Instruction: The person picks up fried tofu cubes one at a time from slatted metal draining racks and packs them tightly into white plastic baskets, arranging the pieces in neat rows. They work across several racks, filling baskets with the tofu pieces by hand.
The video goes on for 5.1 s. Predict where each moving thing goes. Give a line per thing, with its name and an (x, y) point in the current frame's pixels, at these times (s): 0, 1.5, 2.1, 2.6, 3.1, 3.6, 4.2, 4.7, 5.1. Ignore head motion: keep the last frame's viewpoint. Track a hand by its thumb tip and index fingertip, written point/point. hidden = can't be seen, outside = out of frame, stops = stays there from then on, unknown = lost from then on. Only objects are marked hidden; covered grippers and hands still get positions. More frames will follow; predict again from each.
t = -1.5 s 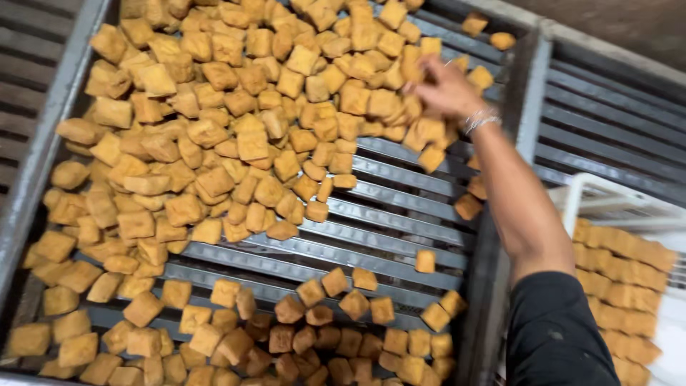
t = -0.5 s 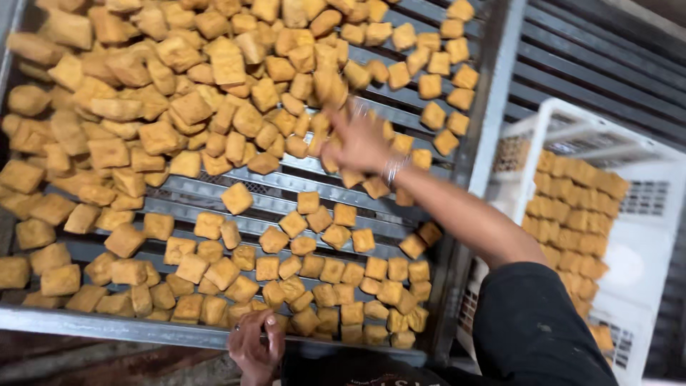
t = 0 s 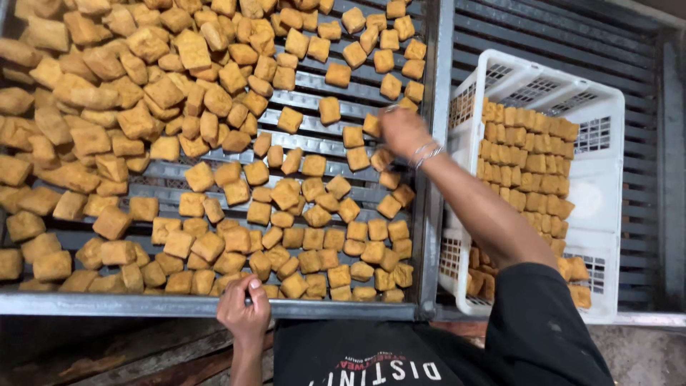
stack of fried tofu cubes: (374, 124) (344, 126) (300, 130) (341, 107) (484, 210) (512, 218) (440, 213) (435, 243) (441, 249)
left hand: (252, 279)/(253, 276) (251, 283)/(253, 279) (254, 284)/(255, 281) (232, 271)/(232, 266) (366, 248)/(373, 240) (466, 261)/(465, 247) (492, 295)/(484, 285) (470, 265)/(464, 257) (443, 261)/(440, 251)
right hand: (377, 140)/(379, 130) (337, 143)/(347, 108) (300, 153)/(293, 113) (340, 146)/(357, 78) (501, 246)/(536, 203) (525, 254)/(573, 214) (481, 253)/(480, 211) (473, 263)/(452, 260) (475, 273)/(465, 249)

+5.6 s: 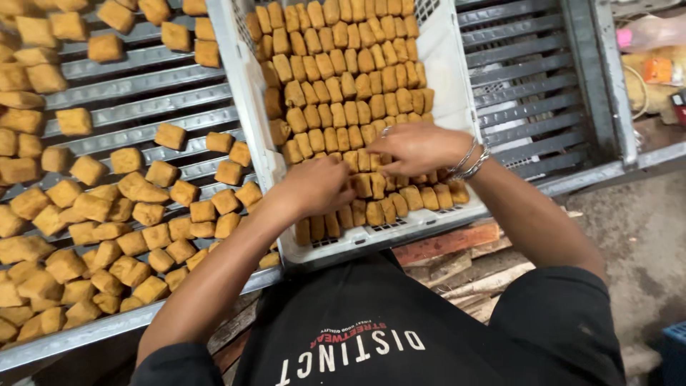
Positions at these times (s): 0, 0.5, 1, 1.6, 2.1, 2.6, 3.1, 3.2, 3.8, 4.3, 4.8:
stack of fried tofu cubes: hidden hidden hidden (182, 132) (154, 158) (105, 116) (128, 22) (108, 1) outside (47, 21) (117, 21)
left hand: (352, 193)/(339, 184) (387, 188)/(381, 178) (403, 188)/(399, 180) (40, 303)/(43, 298) (32, 324)/(41, 322) (42, 329)/(51, 328) (44, 338)/(55, 335) (43, 339)/(56, 336) (42, 347)/(57, 345) (39, 344)/(50, 344) (9, 330)/(20, 330)
right hand: (381, 176)/(373, 158) (412, 185)/(397, 165) (420, 168)/(409, 144) (219, 131)/(204, 130) (178, 165)/(158, 152) (130, 124)/(105, 103) (128, 38)/outside (106, 23)/outside (110, 35)/outside (87, 61)/(13, 5) (149, 67)/outside

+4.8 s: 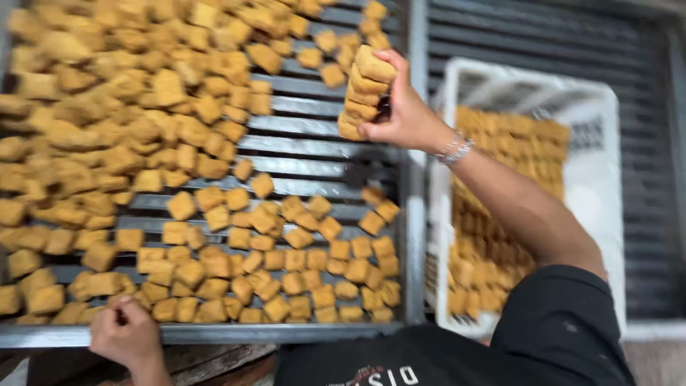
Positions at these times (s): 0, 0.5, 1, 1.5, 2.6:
stack of fried tofu cubes: (364, 93) (546, 226) (524, 248) (516, 255) hidden
left hand: (121, 300)/(127, 302) (335, 232)/(338, 226) (509, 250)/(496, 245) (509, 256)/(493, 249) (455, 322)/(456, 316)
right hand: (360, 127)/(379, 51) (550, 254)/(540, 208) (533, 254)/(515, 233) (520, 270)/(509, 250) (346, 90)/(354, 59)

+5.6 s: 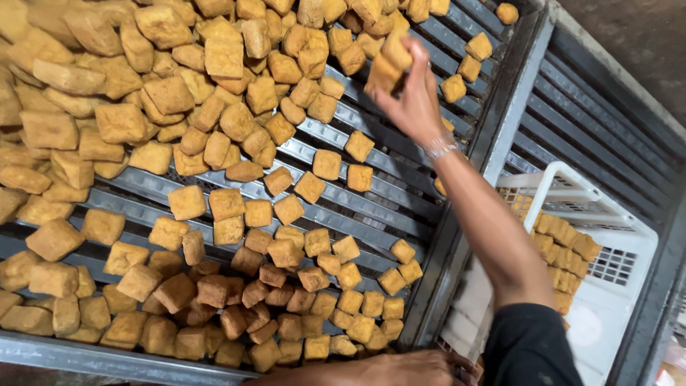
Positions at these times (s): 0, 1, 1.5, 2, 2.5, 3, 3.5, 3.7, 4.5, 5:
stack of fried tofu cubes: (389, 64) (521, 312) (473, 324) (464, 330) (466, 335) hidden hidden hidden hidden hidden
stack of fried tofu cubes: hidden hidden hidden hidden hidden hidden (449, 154) (426, 154) (328, 155) (277, 261)
right hand: (368, 88)/(403, 35) (503, 330)/(530, 297) (483, 345)/(469, 318) (467, 338)/(469, 328) (468, 346)/(468, 326) (514, 326)/(512, 302) (432, 168)/(434, 165) (414, 176)/(419, 162) (314, 171)/(321, 145) (301, 262)/(275, 266)

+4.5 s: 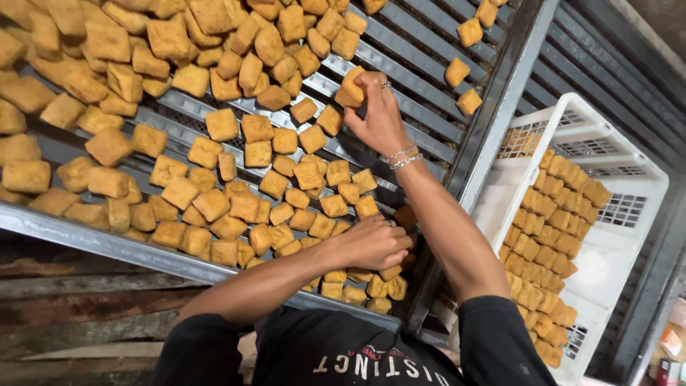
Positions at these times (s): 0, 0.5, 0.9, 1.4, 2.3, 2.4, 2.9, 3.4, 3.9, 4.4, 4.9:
stack of fried tofu cubes: (352, 88) (301, 189) (314, 158) (303, 103) (536, 259) (533, 258) (522, 273) hidden hidden hidden hidden
stack of fried tofu cubes: hidden hidden hidden hidden hidden hidden hidden hidden hidden (337, 152) (310, 159)
left hand: (401, 255)/(398, 249) (401, 256)/(403, 250) (402, 249)/(404, 243) (389, 259)/(396, 252) (562, 264)/(546, 251) (556, 267)/(530, 255) (521, 280)/(507, 270) (552, 287)/(542, 281) (438, 319)/(450, 314) (421, 286)/(418, 275) (422, 282)/(428, 269)
right hand: (338, 106)/(346, 77) (323, 194)/(300, 191) (315, 174)/(305, 149) (300, 121)/(300, 77) (538, 292)/(537, 261) (537, 285)/(534, 269) (525, 279)/(518, 264) (578, 263)/(582, 239) (370, 178)/(358, 170) (341, 167)/(337, 144) (311, 172)/(308, 145)

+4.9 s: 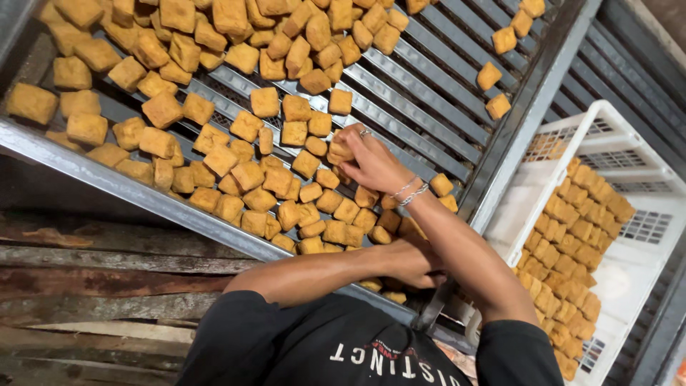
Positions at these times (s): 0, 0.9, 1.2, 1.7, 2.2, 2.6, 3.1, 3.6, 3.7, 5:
stack of fried tofu cubes: (341, 149) (342, 97) (349, 55) (346, 76) (321, 71) (352, 72) (537, 237) (507, 246) (505, 250) hidden
left hand: (439, 281)/(444, 270) (441, 276)/(437, 267) (444, 270)/(441, 261) (447, 272)/(453, 256) (434, 274)/(449, 252) (408, 268)/(414, 263) (545, 236)/(552, 228) (492, 246)/(485, 233) (489, 258)/(486, 245) (317, 238)/(321, 235)
right hand: (341, 162)/(341, 135) (334, 121)/(357, 74) (331, 80)/(375, 34) (336, 92)/(370, 46) (295, 92)/(315, 53) (338, 117)/(366, 45) (517, 265)/(522, 238) (518, 259)/(514, 250) (509, 264)/(508, 257) (380, 187)/(372, 174)

